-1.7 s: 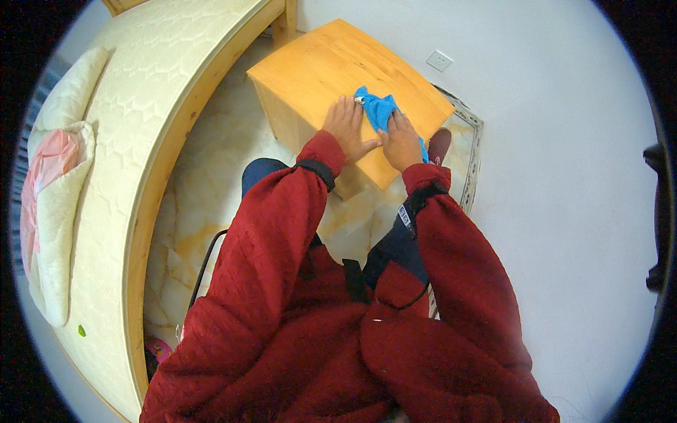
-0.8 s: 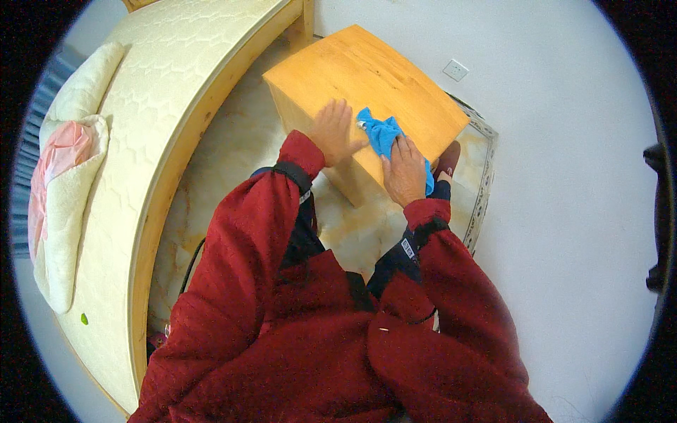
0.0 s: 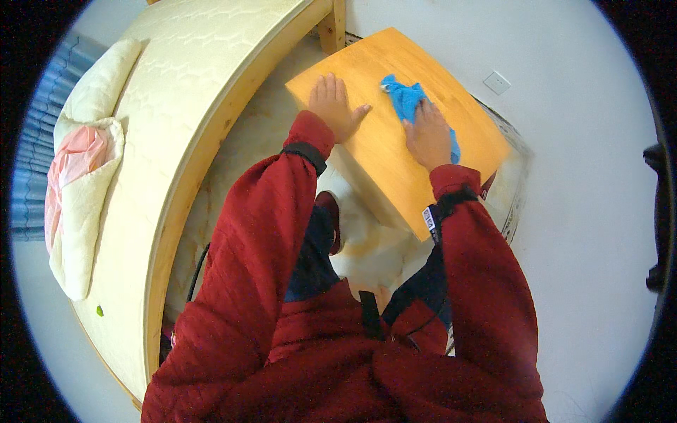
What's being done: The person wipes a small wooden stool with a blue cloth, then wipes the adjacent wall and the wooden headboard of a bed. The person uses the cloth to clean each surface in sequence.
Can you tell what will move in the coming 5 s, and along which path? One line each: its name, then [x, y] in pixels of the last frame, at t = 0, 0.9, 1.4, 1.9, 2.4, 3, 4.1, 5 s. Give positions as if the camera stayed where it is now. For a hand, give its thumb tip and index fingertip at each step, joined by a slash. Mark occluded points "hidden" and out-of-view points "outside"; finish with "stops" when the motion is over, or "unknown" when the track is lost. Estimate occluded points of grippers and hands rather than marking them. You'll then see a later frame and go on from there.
blue cloth: [413, 106] [428, 177] [411, 174] [480, 127] [456, 94] [467, 102] [490, 132] [484, 192]
small wooden stool: [394, 125] [394, 125] [394, 125] [394, 125] [394, 125] [394, 125] [399, 124] [395, 142]
left hand: [369, 107]/[337, 76] [362, 112]/[336, 88] [362, 125]/[335, 104] [364, 127]/[335, 107] [367, 126]/[334, 109] [362, 130]/[331, 110] [355, 132]/[325, 113] [342, 123]/[331, 92]
right hand: [403, 122]/[417, 103] [418, 200]/[435, 179] [405, 197]/[418, 173] [472, 142]/[489, 132] [447, 106]/[463, 96] [460, 112]/[474, 105] [484, 130]/[489, 142] [472, 192]/[471, 209]

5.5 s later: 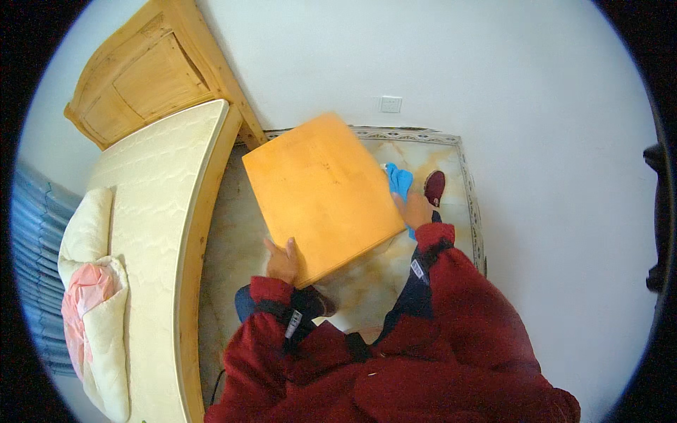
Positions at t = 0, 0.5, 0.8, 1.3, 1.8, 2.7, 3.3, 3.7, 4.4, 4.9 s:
blue cloth: [402, 185] [413, 185] [415, 219] [400, 236] [390, 250] [393, 211] [384, 257] hidden hidden hidden
small wooden stool: [323, 195] [330, 184] [338, 187] stops
left hand: [292, 240]/[268, 237] [290, 233]/[281, 243] [281, 221]/[267, 231] [317, 195]/[298, 180] [376, 181]/[349, 162] [375, 184]/[348, 164] [377, 187]/[350, 165] [380, 185]/[352, 164] stops
right hand: [395, 194]/[408, 202] [402, 189]/[411, 205] [404, 221]/[410, 242] [395, 236]/[394, 248] [384, 241]/[384, 258] [388, 208]/[386, 218] [385, 231]/[380, 241] [390, 200]/[384, 207] [396, 181]/[389, 185] [402, 168]/[395, 171]

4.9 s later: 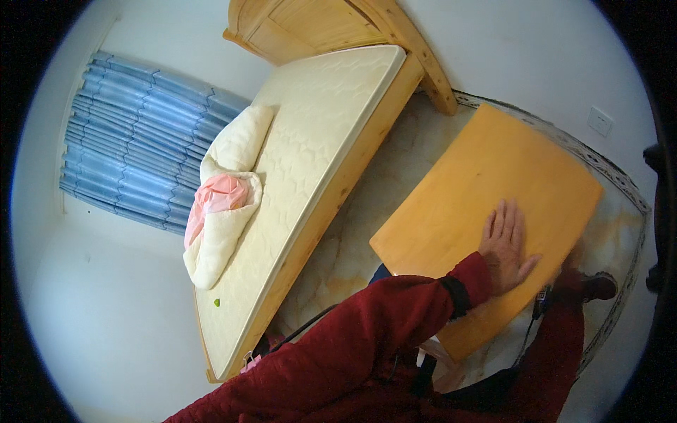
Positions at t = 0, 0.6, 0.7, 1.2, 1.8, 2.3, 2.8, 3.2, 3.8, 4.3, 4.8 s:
blue cloth: hidden [564, 195] [537, 209] [538, 211] [516, 238] [517, 237] [495, 222] [484, 209] [486, 207] [488, 198] [450, 224]
small wooden stool: [492, 216] [492, 216] [492, 216] [492, 216] [492, 216] [488, 220] [484, 200] [483, 190] stops
left hand: [534, 255]/[516, 210] [534, 249]/[516, 205] [534, 250]/[520, 204] [497, 288]/[497, 243] [443, 236]/[409, 214] [443, 235]/[409, 213] [435, 202]/[409, 177] [432, 193]/[403, 172] [430, 210]/[407, 214] stops
right hand: [578, 223]/[571, 218] [565, 215]/[573, 211] [534, 219]/[549, 206] [530, 226]/[547, 208] [505, 254]/[526, 238] [509, 252]/[529, 236] [484, 237]/[506, 223] [475, 222]/[496, 208] [477, 222]/[497, 208] [480, 214]/[499, 195] [444, 241]/[458, 219]

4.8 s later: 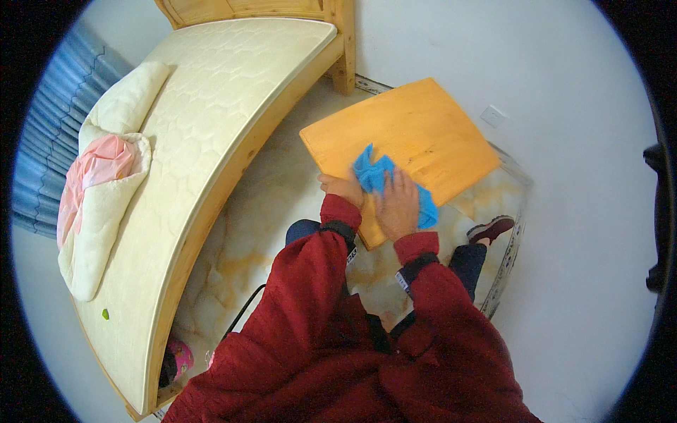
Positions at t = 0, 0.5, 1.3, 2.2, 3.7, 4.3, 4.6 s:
blue cloth: [383, 176] [410, 161] [418, 160] [404, 160] [380, 172] [406, 165] [392, 169]
right hand: [378, 191]/[391, 171] [404, 174]/[419, 159] [413, 173]/[427, 158] [401, 175]/[414, 157] [376, 188]/[386, 168] [401, 180]/[414, 163] [389, 184]/[399, 164]

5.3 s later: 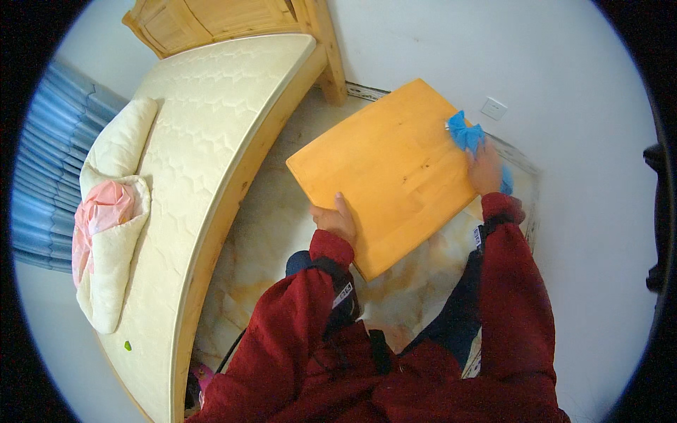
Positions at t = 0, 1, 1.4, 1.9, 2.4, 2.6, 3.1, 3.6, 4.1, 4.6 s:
blue cloth: [471, 140] [502, 174] [506, 221] [440, 209] [444, 193] [427, 209] [394, 196] [390, 199] [461, 199] [476, 201]
small wooden stool: [391, 169] [399, 180] [409, 195] stops
left hand: [339, 196]/[320, 204] [338, 187]/[317, 195] [342, 181]/[316, 175] [357, 216]/[334, 193] [364, 214]/[339, 193] [368, 212]/[340, 191] [372, 211]/[345, 190] [372, 210]/[346, 190] unknown
right hand: [468, 149]/[481, 136] [496, 182]/[503, 192] [495, 232]/[501, 241] [430, 225]/[448, 204] [438, 208]/[453, 189] [424, 224]/[438, 203] [391, 212]/[402, 188] [387, 216]/[398, 190] [457, 217]/[473, 199] [464, 216]/[484, 201]

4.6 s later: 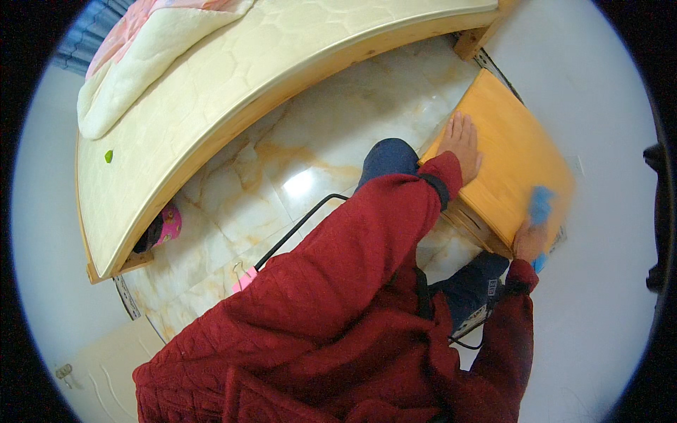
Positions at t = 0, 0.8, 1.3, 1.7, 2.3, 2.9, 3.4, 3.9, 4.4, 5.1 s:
blue cloth: [541, 211] [502, 179] [528, 207] [486, 177] [515, 198] [527, 208] [520, 208] [519, 209] [538, 227] [507, 196]
right hand: [528, 215]/[544, 216] [493, 190]/[512, 181] [517, 213]/[535, 211] [473, 185]/[494, 173] [514, 208]/[524, 200] [525, 215]/[533, 213] [518, 210]/[523, 218] [518, 209]/[522, 219] [536, 225]/[537, 235] [504, 195]/[510, 204]

